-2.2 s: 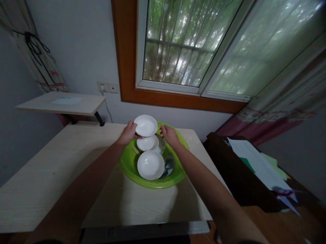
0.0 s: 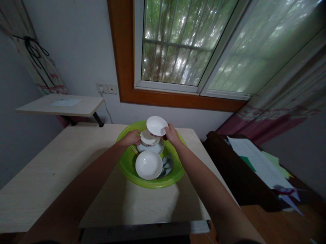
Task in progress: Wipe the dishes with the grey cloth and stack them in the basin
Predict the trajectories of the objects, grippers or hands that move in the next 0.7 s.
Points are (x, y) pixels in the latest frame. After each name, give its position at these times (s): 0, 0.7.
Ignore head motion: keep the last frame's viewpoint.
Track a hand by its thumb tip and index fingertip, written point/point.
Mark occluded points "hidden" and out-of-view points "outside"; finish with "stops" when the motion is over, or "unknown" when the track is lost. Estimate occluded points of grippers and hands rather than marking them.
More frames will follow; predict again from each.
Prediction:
white bowl with red floral pattern: (157, 126) (153, 133)
left hand: (142, 137)/(142, 135) (140, 128)/(142, 130)

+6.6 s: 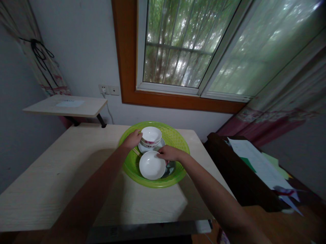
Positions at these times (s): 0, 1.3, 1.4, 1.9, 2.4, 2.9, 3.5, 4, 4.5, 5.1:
white ceramic bowl: (152, 165) (157, 127) (155, 128) (150, 132) (151, 132) stops
grey cloth: (170, 167) (170, 167) (170, 167) (170, 167) (170, 167) (170, 167) (170, 167) (170, 167) (164, 172) (161, 173)
right hand: (157, 157)/(161, 161) (165, 132)/(163, 128) (163, 132)/(160, 128) (160, 134)/(158, 132) unknown

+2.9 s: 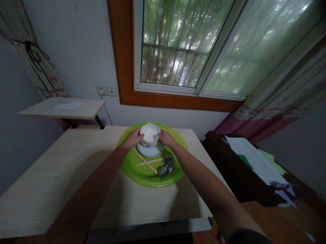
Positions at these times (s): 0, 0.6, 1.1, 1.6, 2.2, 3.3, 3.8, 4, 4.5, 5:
grey cloth: (166, 166) (166, 166) (166, 166) (163, 171) (161, 173) (159, 171) (157, 171) (156, 171) (158, 161) (157, 147)
pair of wooden chopsticks: (149, 162) (149, 162) (149, 162) (149, 162) (149, 162) (150, 159) (152, 161) (152, 162) (149, 156) (155, 141)
left hand: (143, 135)/(146, 128) (142, 135)/(145, 131) (135, 127)/(135, 124) (135, 128)/(135, 126) (136, 129)/(137, 127) (136, 130)/(139, 129) (143, 134)/(146, 134) (149, 143)/(152, 144) (154, 147)/(155, 147) (154, 143)/(150, 149)
right hand: (159, 134)/(158, 135) (159, 132)/(158, 140) (156, 142)/(160, 147) (162, 165)/(160, 162) (158, 163)/(159, 160) (159, 161)/(159, 162) (171, 171)/(165, 165) (168, 171)/(166, 166) (166, 153)/(164, 151) (165, 137)/(163, 129)

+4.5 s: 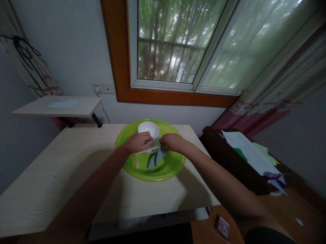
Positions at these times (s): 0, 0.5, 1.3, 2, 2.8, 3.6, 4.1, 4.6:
grey cloth: (157, 157) (156, 143) (155, 131) (155, 131) (146, 140) (160, 147) (159, 139) (149, 139)
pair of wooden chopsticks: (147, 150) (152, 135) (147, 136) (153, 136) (154, 144) (142, 131) (156, 143) (149, 134)
left hand: (152, 143)/(154, 143) (152, 139)/(149, 145) (151, 136)/(149, 140) (151, 138)/(147, 143) (144, 129)/(144, 132) (126, 118)/(127, 123) (144, 126)/(143, 129) (145, 129)/(145, 126)
right hand: (164, 148)/(162, 146) (163, 132)/(161, 125) (161, 121)/(159, 124) (156, 126)/(157, 124) (147, 139)/(147, 136) (159, 146)/(158, 143) (161, 133)/(160, 133) (147, 135)/(150, 139)

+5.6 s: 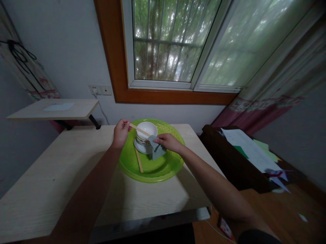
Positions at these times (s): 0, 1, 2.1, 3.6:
grey cloth: (156, 147) (157, 148) (159, 137) (150, 141)
pair of wooden chopsticks: (142, 131) (128, 132) (152, 132) (149, 137)
left hand: (130, 122)/(129, 123) (126, 120)/(127, 123) (148, 138)/(147, 141) (146, 141)/(142, 145)
right hand: (153, 141)/(157, 145) (155, 138)/(158, 143) (164, 124)/(162, 123) (154, 137)/(151, 136)

